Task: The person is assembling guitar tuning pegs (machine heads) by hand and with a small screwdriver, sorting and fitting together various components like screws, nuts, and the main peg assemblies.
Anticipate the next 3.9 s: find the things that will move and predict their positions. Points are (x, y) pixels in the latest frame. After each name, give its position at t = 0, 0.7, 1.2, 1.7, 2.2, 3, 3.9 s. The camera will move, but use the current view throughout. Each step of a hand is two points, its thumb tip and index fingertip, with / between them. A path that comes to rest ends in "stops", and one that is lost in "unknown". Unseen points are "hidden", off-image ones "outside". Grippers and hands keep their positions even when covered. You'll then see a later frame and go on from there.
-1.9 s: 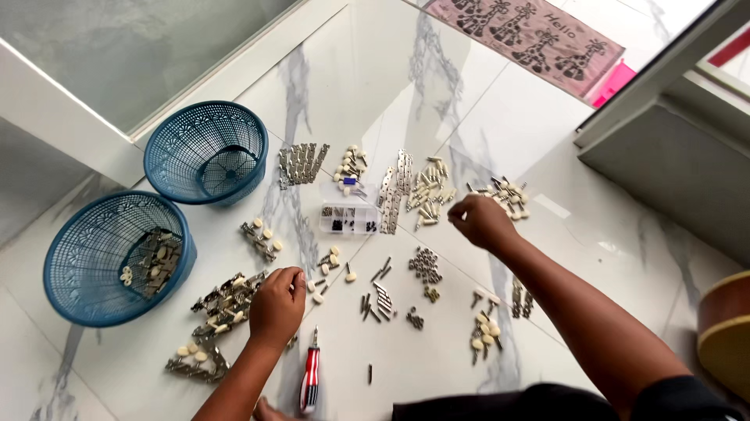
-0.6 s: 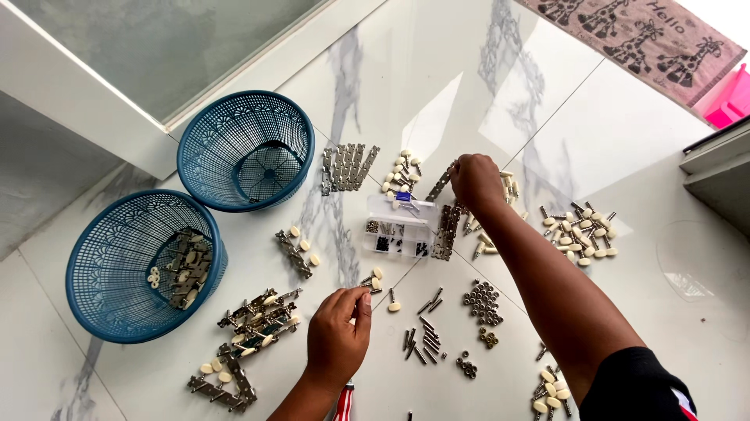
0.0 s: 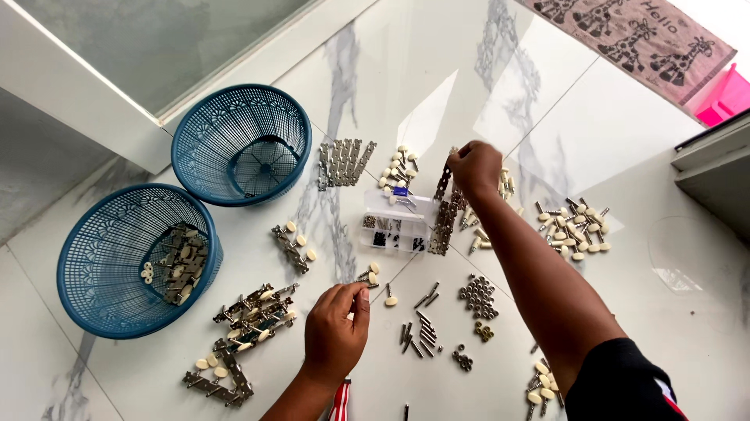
perforated metal tuner plate: (444, 180) (496, 392) outside (428, 402) (419, 390) (410, 388) (412, 418)
left hand: (362, 293)/(366, 290) (434, 398)/(433, 381) outside/(450, 419) (429, 391)/(439, 379) (421, 383)/(433, 385) (408, 374)/(426, 371) (416, 383)/(432, 391)
right hand: (455, 154)/(457, 164) (493, 335)/(492, 316) (447, 407)/(444, 403) (430, 355)/(428, 357) (587, 248)/(586, 244) (563, 252)/(565, 247) (558, 267)/(563, 270)

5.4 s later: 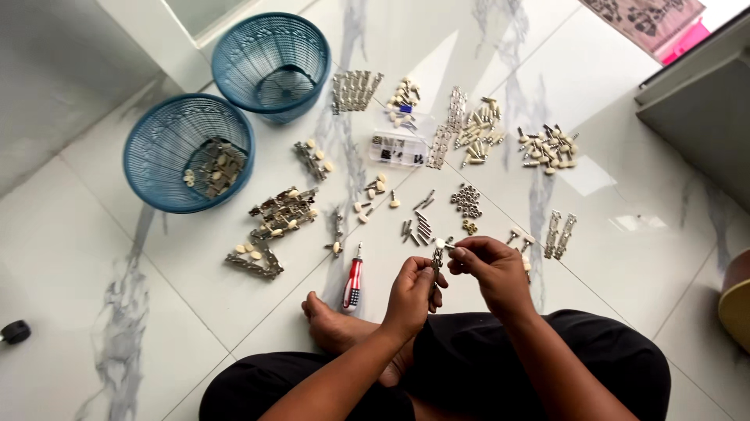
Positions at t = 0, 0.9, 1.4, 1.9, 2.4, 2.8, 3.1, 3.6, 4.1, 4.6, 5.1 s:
perforated metal tuner plate: (436, 271) (427, 278) (425, 284) (419, 286) (418, 284) (424, 285) (426, 285) (423, 295) (423, 291) (423, 288) (420, 263)
tuning key with cream knob: (445, 244) (426, 260) (420, 267) (418, 272) (418, 272) (412, 271) (416, 272) (417, 285) (414, 280) (418, 272) (416, 241)
left hand: (428, 268)/(435, 267) (408, 259)/(432, 256) (403, 256)/(439, 277) (405, 258)/(431, 292) (409, 262)/(428, 265) (412, 267)/(421, 253) (416, 272)/(422, 252) (414, 266)/(428, 253) (409, 257)/(440, 252) (401, 249)/(431, 254) (419, 257)/(425, 252)
right hand: (458, 251)/(459, 244) (439, 265)/(439, 263) (434, 273)/(431, 271) (428, 279)/(424, 277) (426, 279)/(423, 278) (427, 278)/(428, 283) (425, 276)/(426, 280) (426, 284)/(425, 285) (440, 278)/(429, 272) (429, 272)/(427, 277) (446, 253)/(442, 247)

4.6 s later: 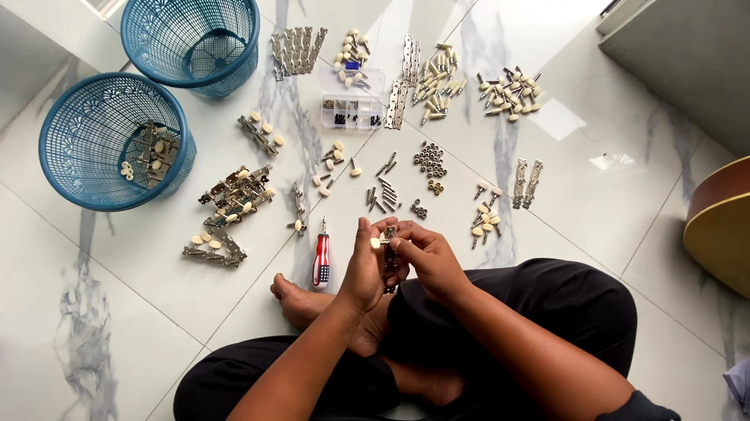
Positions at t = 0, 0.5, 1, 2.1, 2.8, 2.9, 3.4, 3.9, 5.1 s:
perforated metal tuner plate: (389, 257) (384, 232) (372, 235) (369, 229) (382, 240) (382, 239) (383, 241) (393, 217) (388, 203)
tuning key with cream knob: (381, 242) (378, 210) (362, 212) (358, 207) (376, 219) (376, 219) (375, 220) (384, 201) (380, 185)
cream-sleeved string post: hidden hidden hidden hidden hidden (441, 110) (474, 142) (407, 181) (396, 179)
left hand: (361, 221)/(395, 222) (382, 227)/(388, 220) (370, 222)/(370, 211) (368, 219)/(374, 213) (383, 231)/(389, 224) (383, 231)/(389, 224) (384, 228)/(391, 224) (392, 211)/(390, 196) (386, 192)/(382, 182)
right hand: (390, 240)/(389, 246) (408, 219)/(405, 213) (491, 171)/(492, 168) (485, 175)/(482, 171) (439, 124)/(439, 122) (438, 122)/(441, 123) (470, 153)/(471, 145) (407, 178)/(406, 177) (399, 179)/(395, 174)

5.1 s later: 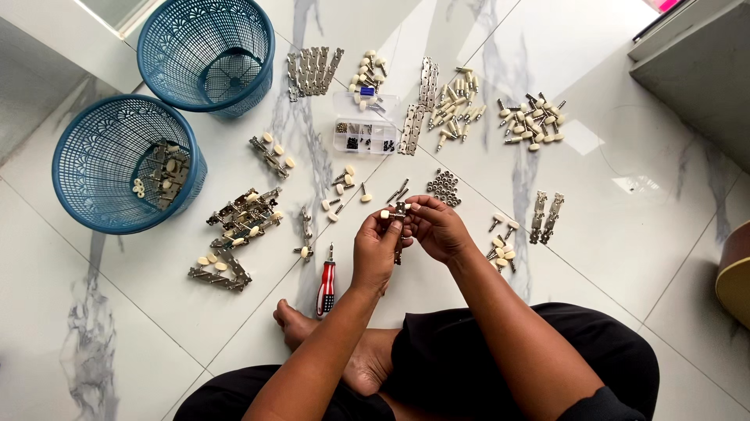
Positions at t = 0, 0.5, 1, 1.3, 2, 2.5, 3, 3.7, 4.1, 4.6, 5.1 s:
small metal gear: hidden hidden hidden hidden hidden (442, 172) (444, 170) (443, 192) (428, 200) (430, 201) (419, 212)
right hand: (411, 207)/(407, 202) (410, 208)/(404, 203) (404, 207)/(406, 202) (397, 207)/(403, 203) (451, 177)/(449, 168) (443, 174)/(441, 170) (444, 170)/(447, 170) (445, 197)/(442, 190) (430, 204)/(429, 195) (431, 204)/(430, 199) (421, 214)/(419, 207)

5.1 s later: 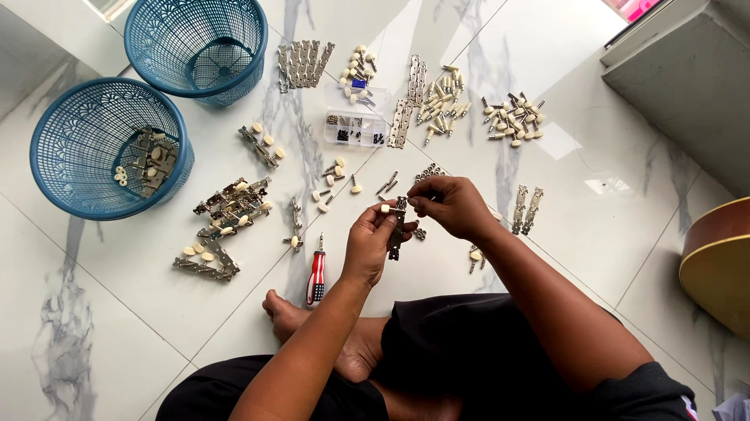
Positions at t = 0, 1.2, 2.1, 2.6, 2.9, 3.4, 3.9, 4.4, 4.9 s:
perforated metal tuner plate: (397, 228) (396, 227) (398, 231) (396, 229) (417, 229) (406, 225) hidden hidden hidden
tuning key with cream knob: (390, 209) (392, 209) (390, 210) (396, 209) (413, 216) (399, 220) hidden hidden hidden
small metal gear: (409, 200) (402, 204) (409, 209) (414, 208) (440, 194) hidden hidden hidden hidden
left hand: (394, 218)/(396, 201) (394, 216)/(395, 203) (394, 219)/(396, 207) (397, 217)/(404, 205) (410, 227)/(417, 200) (403, 240)/(388, 205) (388, 232)/(380, 213) (384, 233)/(383, 231) (384, 235)/(382, 236)
right hand: (411, 202)/(409, 196) (405, 207)/(405, 202) (405, 213)/(403, 208) (416, 212)/(414, 210) (441, 191)/(430, 187) (397, 224)/(404, 220) (384, 215)/(399, 218) (384, 207)/(397, 210) (381, 210)/(391, 221)

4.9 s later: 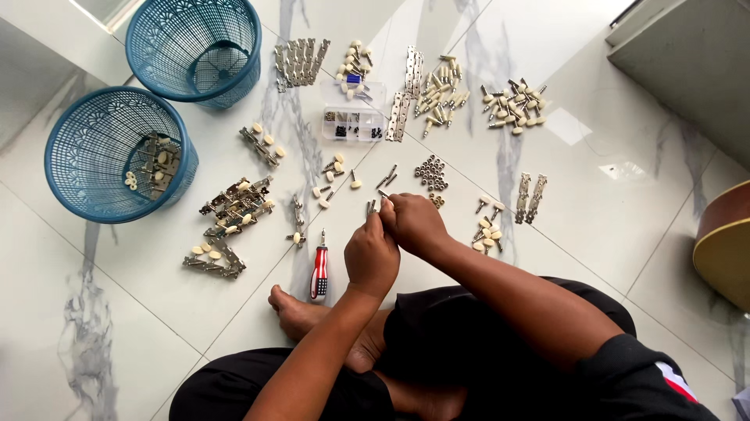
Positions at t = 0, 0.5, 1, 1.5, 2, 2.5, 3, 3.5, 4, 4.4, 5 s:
perforated metal tuner plate: hidden hidden hidden (368, 225) (371, 212) (381, 213) (383, 209) (377, 209) (378, 205) (387, 207) (384, 210)
left hand: (384, 230)/(382, 231) (385, 239)/(392, 246) (388, 243)/(390, 260) (367, 226)/(378, 212) (366, 214)/(376, 201) (376, 218)/(381, 206) (379, 218)/(385, 204) (377, 224)/(376, 199) (382, 232)/(378, 199) (379, 221)/(391, 205) (389, 231)/(388, 210)
right hand: (381, 205)/(392, 216) (373, 220)/(386, 220) (376, 223)/(387, 221) (442, 155)/(451, 181) (422, 219)/(404, 205) (394, 222)/(391, 224) (388, 226)/(387, 227) (391, 230)/(393, 241) (388, 230)/(390, 241) (393, 228)/(393, 233) (392, 235)/(394, 242)

